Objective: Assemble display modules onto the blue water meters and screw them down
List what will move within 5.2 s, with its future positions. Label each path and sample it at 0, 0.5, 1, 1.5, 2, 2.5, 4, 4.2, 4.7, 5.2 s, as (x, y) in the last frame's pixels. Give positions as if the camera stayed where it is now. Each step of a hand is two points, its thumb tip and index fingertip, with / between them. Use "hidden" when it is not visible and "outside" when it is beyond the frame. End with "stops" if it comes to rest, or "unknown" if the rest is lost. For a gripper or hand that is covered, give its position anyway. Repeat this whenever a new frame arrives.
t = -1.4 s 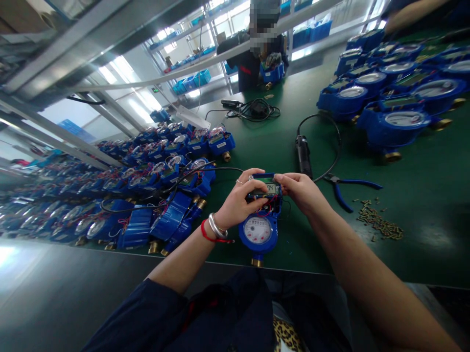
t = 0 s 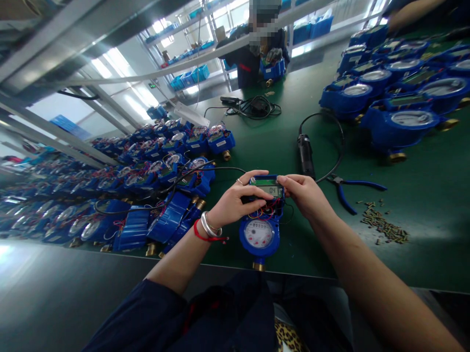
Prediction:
left hand: (266, 204)/(271, 200) (265, 204)/(272, 200) (266, 201)/(269, 200) (268, 202)/(271, 200) (269, 201)/(272, 194) (268, 201)/(257, 162) (266, 208)/(263, 182) (266, 207)/(262, 182) (265, 211)/(261, 175) (262, 204)/(258, 168)
right hand: (277, 178)/(279, 191) (277, 178)/(280, 192) (276, 178)/(278, 192) (277, 178)/(281, 192) (277, 175)/(282, 190) (276, 175)/(282, 190) (265, 205)/(264, 205) (263, 204)/(264, 204) (267, 208)/(262, 204) (268, 207)/(278, 178)

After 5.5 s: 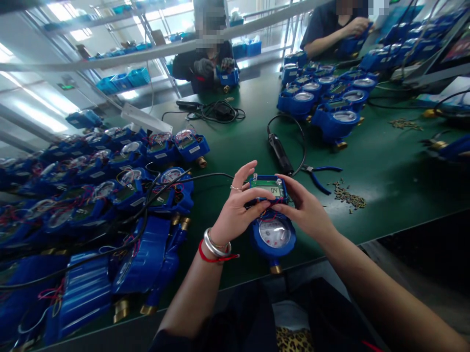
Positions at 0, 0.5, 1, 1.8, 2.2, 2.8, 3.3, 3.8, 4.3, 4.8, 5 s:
LCD display module in blue holder: (267, 190) (264, 191) (265, 191) (265, 193) (263, 196) (262, 199) (260, 191) (258, 194) (261, 194) (261, 192) (258, 190)
blue water meter with round dial: (273, 231) (271, 232) (271, 232) (269, 233) (267, 234) (263, 236) (270, 233) stops
left hand: (270, 205)/(273, 199) (268, 206)/(267, 202) (267, 205)/(271, 202) (263, 207)/(268, 202) (267, 212)/(268, 195) (267, 214)/(271, 200) (263, 204)/(263, 194) (259, 208)/(254, 203) (261, 209)/(255, 205) (263, 207)/(252, 200) (265, 206)/(245, 190)
right hand: (272, 207)/(276, 175) (269, 210)/(273, 178) (269, 209)/(275, 177) (268, 212)/(275, 180) (274, 211)/(274, 180) (265, 208)/(254, 176) (281, 203)/(283, 194) (282, 200)/(279, 203) (282, 193)/(279, 199) (282, 193)/(285, 200) (280, 192)/(280, 197)

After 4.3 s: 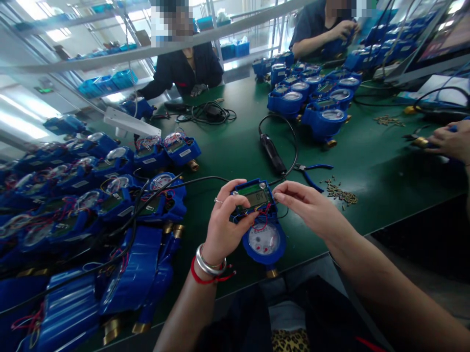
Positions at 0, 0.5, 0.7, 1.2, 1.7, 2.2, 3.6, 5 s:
LCD display module in blue holder: (254, 198) (254, 196) (251, 194) (242, 205) (234, 198) (235, 203) (238, 199) (230, 196)
left hand: (255, 212)/(249, 209) (257, 210)/(245, 204) (258, 210)/(237, 195) (265, 221)/(259, 193) (251, 210)/(252, 195) (240, 204)/(240, 200) (240, 205)/(240, 203) (230, 200)/(235, 196)
right hand: (276, 196)/(273, 202) (275, 195)/(278, 202) (273, 195)/(273, 199) (264, 196)/(262, 199) (257, 201)/(257, 204) (260, 214)/(255, 211) (252, 202)/(256, 208) (249, 217)/(247, 217)

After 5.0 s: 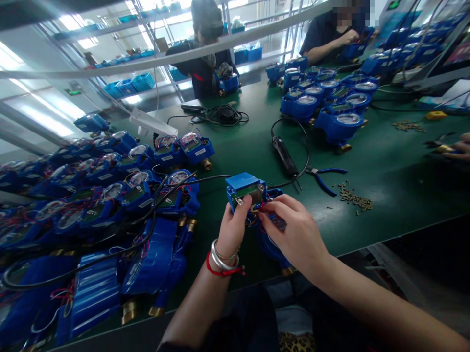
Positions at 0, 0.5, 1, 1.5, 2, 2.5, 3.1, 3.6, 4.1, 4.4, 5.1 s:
right hand: (264, 213)/(262, 213) (271, 199)/(269, 201) (269, 200)/(268, 205) (268, 201)/(268, 207) (267, 199)/(263, 191) (260, 197)/(264, 206) (271, 204)/(264, 202) (262, 203)/(261, 200) (267, 209)/(267, 208) (260, 201)/(264, 204) (261, 193)/(264, 197)

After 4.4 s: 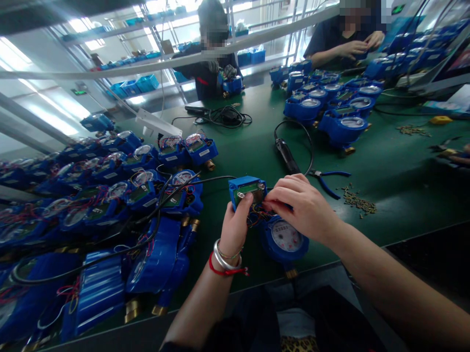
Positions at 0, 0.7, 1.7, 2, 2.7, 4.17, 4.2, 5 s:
left hand: (247, 194)/(249, 192) (248, 192)/(249, 191) (247, 191)/(249, 189) (246, 190)/(250, 190) (250, 190)/(259, 189) (250, 190)/(258, 185) stops
right hand: (266, 202)/(270, 206) (266, 195)/(269, 199) (268, 196)/(271, 201) (271, 197)/(270, 200) (270, 200)/(269, 201) (267, 194)/(269, 197) (267, 194)/(269, 197) (267, 192)/(265, 196)

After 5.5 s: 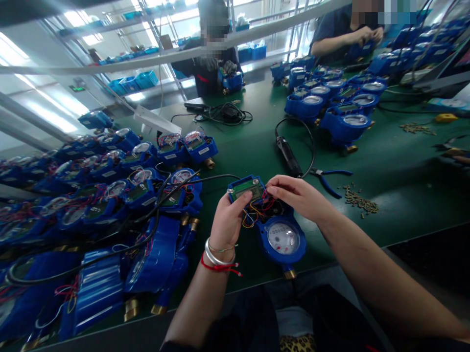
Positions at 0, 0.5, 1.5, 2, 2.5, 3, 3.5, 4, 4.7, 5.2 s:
LCD display module in blue holder: (246, 190) (245, 189) (249, 189) (251, 198) (259, 189) (265, 196) stops
left hand: (252, 191)/(254, 184) (251, 190)/(252, 182) (254, 191)/(248, 184) (268, 204)/(254, 186) (274, 193)/(271, 174) (284, 202)/(277, 194) (286, 199)/(282, 193) (288, 203)/(280, 194) (291, 203)/(279, 196) (291, 197)/(278, 194)
right hand: (268, 190)/(267, 195) (265, 189)/(269, 202) (271, 189)/(272, 200) (268, 199)/(270, 210) (275, 188)/(270, 193) (280, 193)/(278, 202) (284, 192)/(285, 203) (283, 192)/(283, 202) (282, 192)/(281, 199) (284, 191)/(284, 201)

